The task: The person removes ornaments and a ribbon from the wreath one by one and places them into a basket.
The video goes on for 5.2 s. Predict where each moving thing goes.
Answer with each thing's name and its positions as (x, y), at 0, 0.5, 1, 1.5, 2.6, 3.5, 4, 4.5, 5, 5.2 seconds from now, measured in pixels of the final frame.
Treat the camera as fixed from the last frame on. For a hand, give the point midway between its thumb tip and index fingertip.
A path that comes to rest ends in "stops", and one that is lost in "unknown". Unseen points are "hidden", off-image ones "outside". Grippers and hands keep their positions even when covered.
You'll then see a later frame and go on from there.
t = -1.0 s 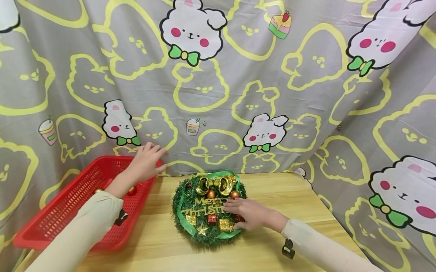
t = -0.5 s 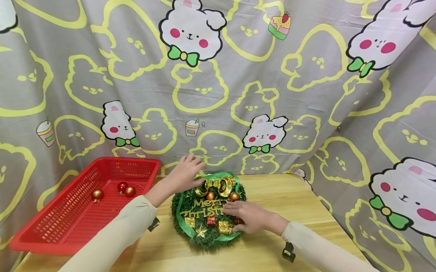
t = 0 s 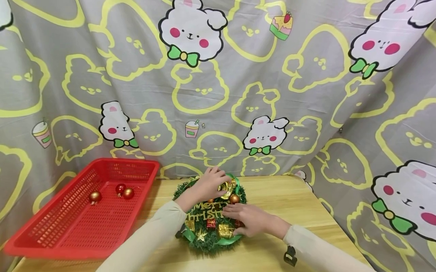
orange-gold ball ornament: (234, 199) (234, 199) (235, 199) (235, 198) (233, 196) (231, 187) (225, 174) (209, 160) (177, 152) (161, 152)
left hand: (230, 189) (235, 196) (237, 200) (236, 200) (235, 200) (233, 189) (227, 177) (210, 162) (177, 153) (159, 153)

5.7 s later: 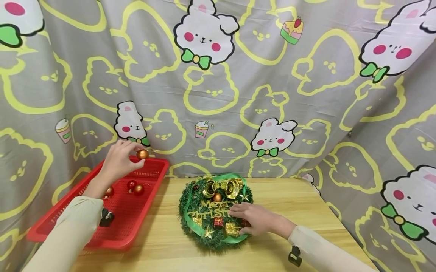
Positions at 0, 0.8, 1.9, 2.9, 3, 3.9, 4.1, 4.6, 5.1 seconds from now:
orange-gold ball ornament: (143, 154) (124, 170) (124, 183) (123, 187) stops
left hand: (141, 157) (123, 173) (122, 186) (121, 187) (122, 186) (127, 170) (133, 163) (160, 156) (195, 165)

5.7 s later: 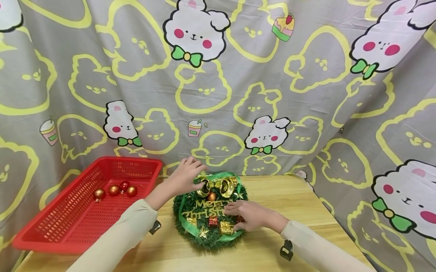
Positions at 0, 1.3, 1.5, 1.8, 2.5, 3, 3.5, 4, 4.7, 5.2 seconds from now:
orange-gold ball ornament: (212, 196) (212, 196) (212, 196) (213, 197) (212, 198) (213, 197) (212, 196) (215, 194) (212, 187) (201, 181)
left hand: (206, 179) (216, 197) (215, 198) (215, 199) (215, 200) (214, 200) (214, 198) (215, 195) (213, 189) (201, 183)

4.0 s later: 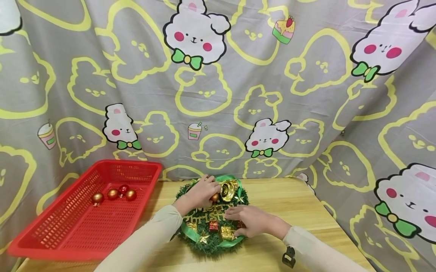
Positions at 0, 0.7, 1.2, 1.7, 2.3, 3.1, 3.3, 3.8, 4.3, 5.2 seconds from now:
orange-gold ball ornament: (215, 197) (212, 191) (201, 184) (188, 176) (163, 166) (141, 168) (140, 171) (137, 178) (135, 183) (135, 185)
left hand: (216, 199) (213, 193) (202, 186) (188, 179) (161, 169) (139, 170) (138, 173) (136, 181) (134, 185) (133, 189)

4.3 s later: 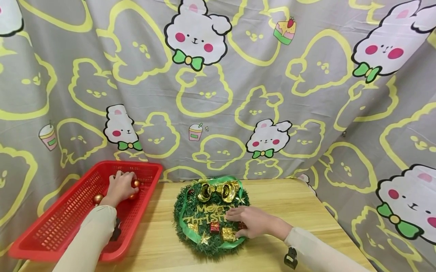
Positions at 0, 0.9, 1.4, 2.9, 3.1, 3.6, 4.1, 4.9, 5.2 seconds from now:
left hand: (135, 186) (134, 190) (134, 191) (141, 172) (145, 168) (165, 162) (183, 170) (194, 183) (192, 185)

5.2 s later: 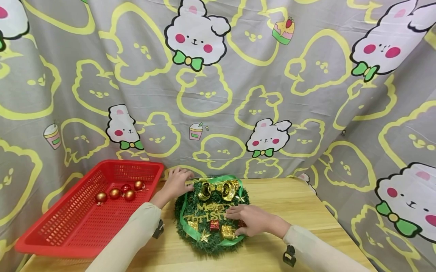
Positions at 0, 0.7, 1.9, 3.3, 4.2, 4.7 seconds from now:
green ribbon: (183, 210) (184, 208) (185, 204) (186, 192) (179, 180) (170, 173)
left hand: (193, 183) (194, 186) (191, 184) (187, 172) (175, 165) (169, 161)

